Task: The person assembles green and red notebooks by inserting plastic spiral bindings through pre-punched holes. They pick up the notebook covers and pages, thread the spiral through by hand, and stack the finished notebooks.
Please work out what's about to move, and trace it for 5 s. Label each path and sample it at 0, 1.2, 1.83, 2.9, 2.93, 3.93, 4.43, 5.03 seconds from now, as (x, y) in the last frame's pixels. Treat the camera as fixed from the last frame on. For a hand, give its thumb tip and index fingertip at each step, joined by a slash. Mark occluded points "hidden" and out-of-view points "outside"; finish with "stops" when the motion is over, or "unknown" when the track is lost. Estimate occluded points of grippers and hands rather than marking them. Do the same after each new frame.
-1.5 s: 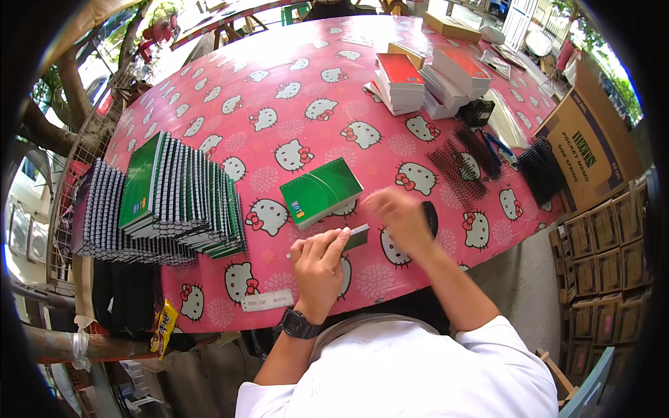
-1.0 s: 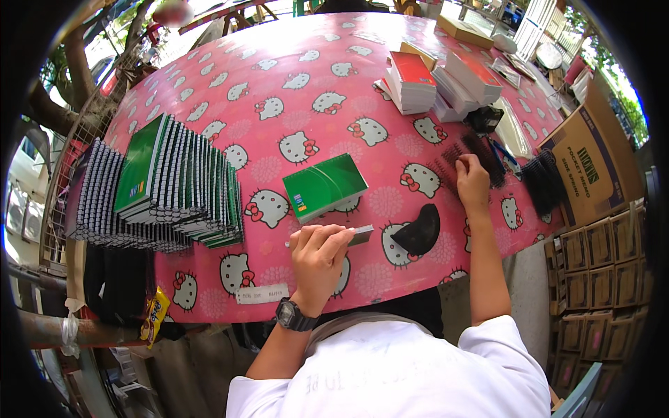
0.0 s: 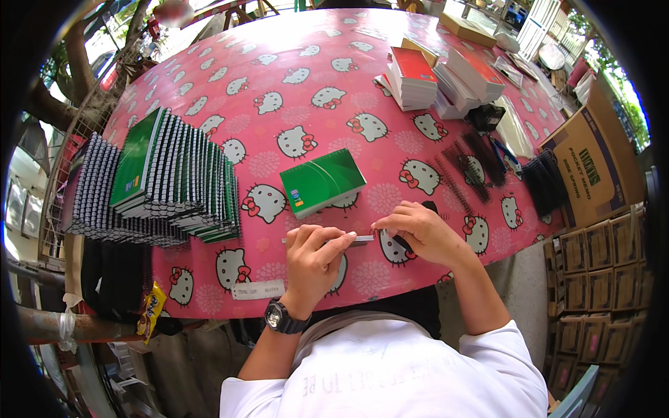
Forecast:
green pocket notebook: (332, 240) (327, 245) (347, 255) (346, 250) (348, 249) (369, 253) (357, 250) (325, 244)
black curved rubber pad: (415, 229) (417, 207) (414, 252) (376, 236) (378, 228) (387, 217) stops
black plastic spiral coil: (390, 234) (396, 246) (419, 272) (383, 263) (381, 261) (375, 233) (363, 238) (330, 239)
left hand: (342, 243)/(353, 234) (371, 250)/(370, 240) (364, 262)/(360, 254) (345, 256)/(322, 211) (345, 257)/(326, 217) (362, 243)/(353, 226) (352, 246)/(344, 236) (337, 248)/(325, 235)
right hand: (398, 230)/(376, 226) (417, 227)/(425, 203) (429, 256)/(398, 244) (381, 254)/(373, 227) (383, 253)/(374, 227) (361, 249)/(362, 220) (352, 249)/(358, 231) (337, 248)/(338, 234)

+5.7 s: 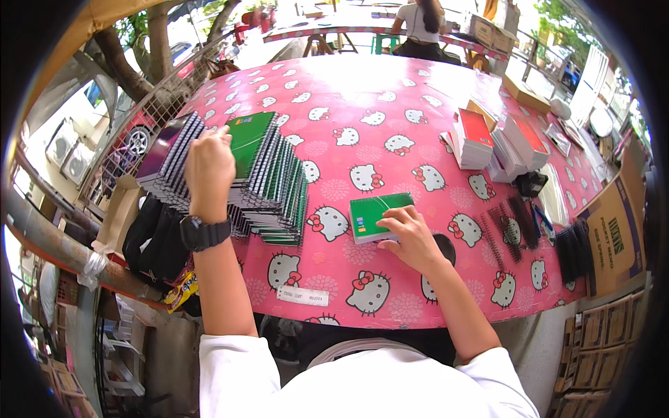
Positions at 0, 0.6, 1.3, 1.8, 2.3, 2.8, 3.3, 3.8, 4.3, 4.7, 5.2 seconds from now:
green pocket notebook: (380, 214) (381, 210) (385, 261) (378, 266) (377, 263) (379, 264) (376, 267) (376, 268) (381, 276) (393, 273) (393, 273)
black curved rubber pad: (443, 250) (443, 250) (443, 250) (443, 250) (443, 250) (443, 250) (443, 250) (429, 254) (429, 279) (431, 275) (428, 267)
black plastic spiral coil: hidden hidden hidden (483, 228) (437, 267) (435, 268) (425, 279) (431, 290) (440, 306) (441, 297) (423, 283)
left hand: (219, 132)/(218, 123) (321, 229)/(315, 213) (364, 269)/(370, 254) (385, 269)/(396, 261) (392, 267)/(397, 260) (394, 269)/(399, 262) (405, 277)/(408, 263) (407, 280)/(405, 270) (395, 289)/(392, 281) (403, 285)/(405, 257) (393, 277)/(377, 251)
right hand: (385, 240)/(384, 223) (388, 228)/(385, 219) (409, 258)/(408, 249) (462, 230)/(466, 225) (446, 252)/(441, 239) (431, 267)/(428, 259) (422, 275)/(416, 255) (430, 286)/(423, 246) (440, 289)/(429, 277) (433, 278)/(427, 264) (437, 275)/(424, 263)

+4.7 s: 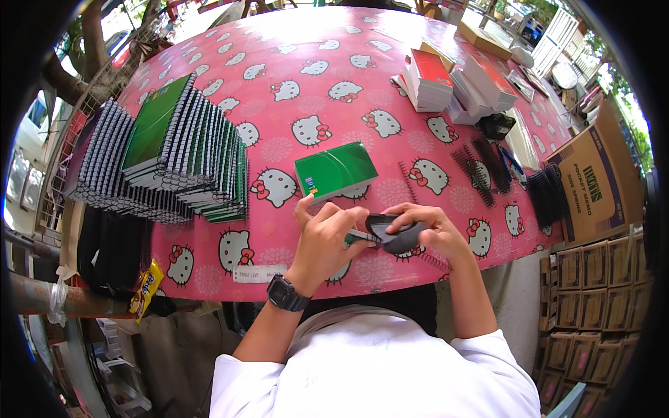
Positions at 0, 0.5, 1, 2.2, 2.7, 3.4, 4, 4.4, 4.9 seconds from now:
green pocket notebook: (352, 234) (352, 233) (357, 235) (366, 232) (367, 237) (144, 108) (149, 121) stops
black curved rubber pad: (396, 233) (391, 224) (378, 226) (363, 212) (363, 212) (363, 212) (367, 234) (366, 234) (451, 198)
black plastic spiral coil: (411, 252) (387, 239) (371, 236) (379, 220) (366, 228) (123, 103) (170, 120) stops
left hand: (366, 245)/(363, 215) (353, 237)/(331, 211) (355, 237)/(335, 220) (362, 227)/(355, 214) (368, 235)/(362, 223) (132, 131)/(105, 127) (343, 196)/(342, 173) (339, 194)/(336, 176) (331, 171)/(328, 158)
right hand: (399, 234)/(390, 218) (404, 231)/(386, 218) (394, 226)/(377, 212) (364, 225)/(369, 205) (365, 234)/(377, 221) (363, 209)/(367, 177) (374, 244)/(378, 218) (373, 260)/(374, 221) (444, 206)/(458, 189)

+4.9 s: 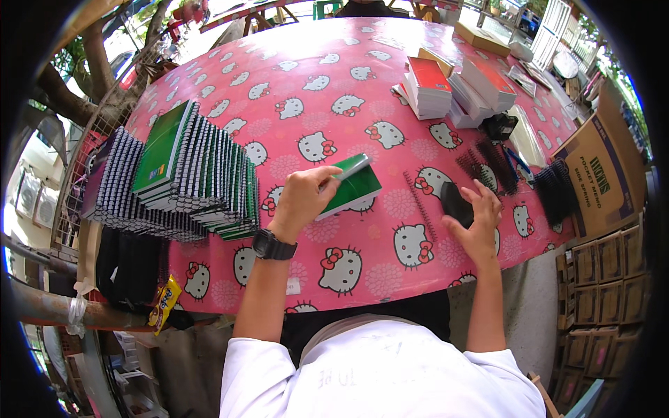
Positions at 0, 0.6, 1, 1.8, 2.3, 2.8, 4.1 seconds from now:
green pocket notebook: (341, 173) (355, 238) (345, 247) (347, 246) (347, 245) (349, 248) (359, 252)
black curved rubber pad: (457, 205) (459, 206) (459, 206) (459, 206) (459, 206) (455, 204) (395, 235)
black plastic spiral coil: (419, 205) (419, 205) (419, 200) (417, 235) (409, 243) (414, 262) (409, 264)
left hand: (338, 185)/(335, 173) (357, 237)/(367, 217) (365, 250)/(383, 232) (371, 251)/(381, 240) (371, 250)/(382, 241) (393, 258)/(390, 245) (373, 261)/(360, 214)
right hand: (451, 213)/(464, 195) (379, 244)/(371, 230) (419, 203)/(413, 181) (403, 248)/(400, 235) (404, 250)/(397, 241) (441, 218)/(450, 191) (400, 258)/(389, 243)

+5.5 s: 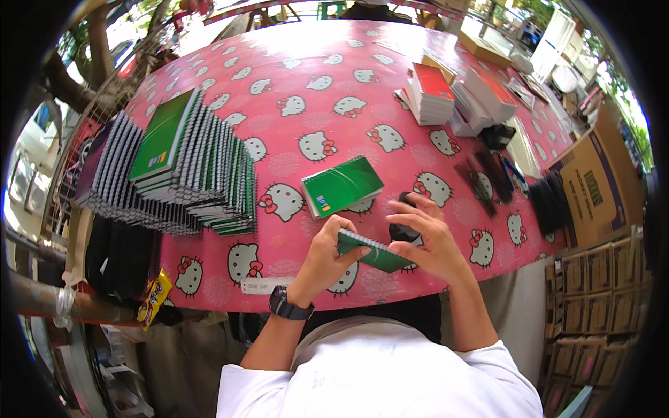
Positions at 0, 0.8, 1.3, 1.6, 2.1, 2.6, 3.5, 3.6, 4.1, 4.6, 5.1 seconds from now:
green pocket notebook: (373, 252) (361, 254) (338, 224) (132, 140) (147, 136) (164, 131) stops
green pocket notebook: (343, 184) (343, 184) (343, 184) (343, 184) (343, 184) (350, 179) (329, 155) (327, 147) (364, 220) (357, 226) (358, 241)
black curved rubber pad: (405, 222) (393, 232) (393, 232) (393, 232) (393, 232) (424, 204) (427, 206) (442, 207) stops
black plastic spiral coil: (374, 242) (367, 252) (349, 218) (147, 119) (165, 124) (185, 130) stops
left hand: (367, 250)/(352, 234) (367, 258)/(354, 246) (297, 229)/(300, 203) (101, 72)/(128, 56) (240, 82)/(238, 65) (342, 207)/(345, 190) (318, 167)/(322, 154) (310, 158)/(313, 143) (339, 245)/(313, 191) (367, 230)/(382, 208) (373, 248)/(388, 237)
right hand: (389, 248)/(393, 220) (362, 262)/(369, 243) (365, 256)/(377, 200) (396, 216)/(396, 193) (397, 223)/(397, 212) (411, 224)/(413, 208) (409, 213)/(417, 195) (403, 213)/(411, 195) (383, 229)/(381, 215) (380, 211)/(379, 206) (461, 187)/(467, 179)

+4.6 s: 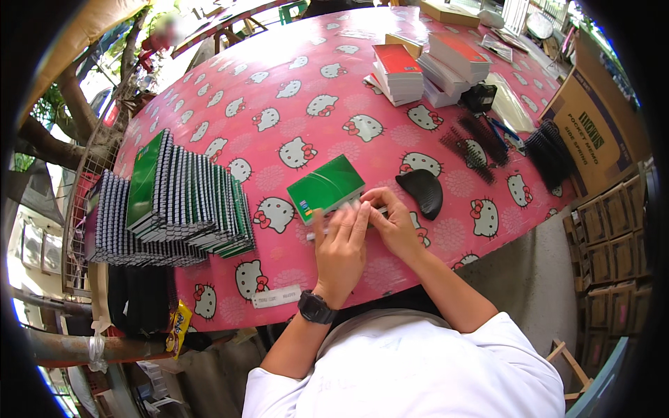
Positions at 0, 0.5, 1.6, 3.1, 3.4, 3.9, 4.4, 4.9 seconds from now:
green pocket notebook: (347, 225) (350, 240) (348, 243) (346, 251) (350, 247) (355, 244) (366, 249) (367, 251)
black curved rubber pad: (422, 191) (422, 191) (422, 191) (404, 257) (384, 231) (370, 228) (357, 231) (366, 222)
black plastic spiral coil: hidden (459, 151) (409, 232) (402, 263) (407, 257) (401, 251) (377, 248) (370, 244)
left hand: (358, 227)/(366, 202) (366, 243)/(378, 229) (369, 245)/(373, 237) (367, 260)/(360, 250) (373, 260)/(357, 218) (364, 250)/(339, 229) (366, 253)/(345, 241) (366, 252)/(344, 240)
right hand: (367, 204)/(366, 200) (452, 159)/(456, 150) (417, 236)/(404, 227) (409, 260)/(394, 241) (392, 245)/(385, 227) (382, 239)/(376, 224) (392, 235)/(372, 229) (379, 235)/(372, 211)

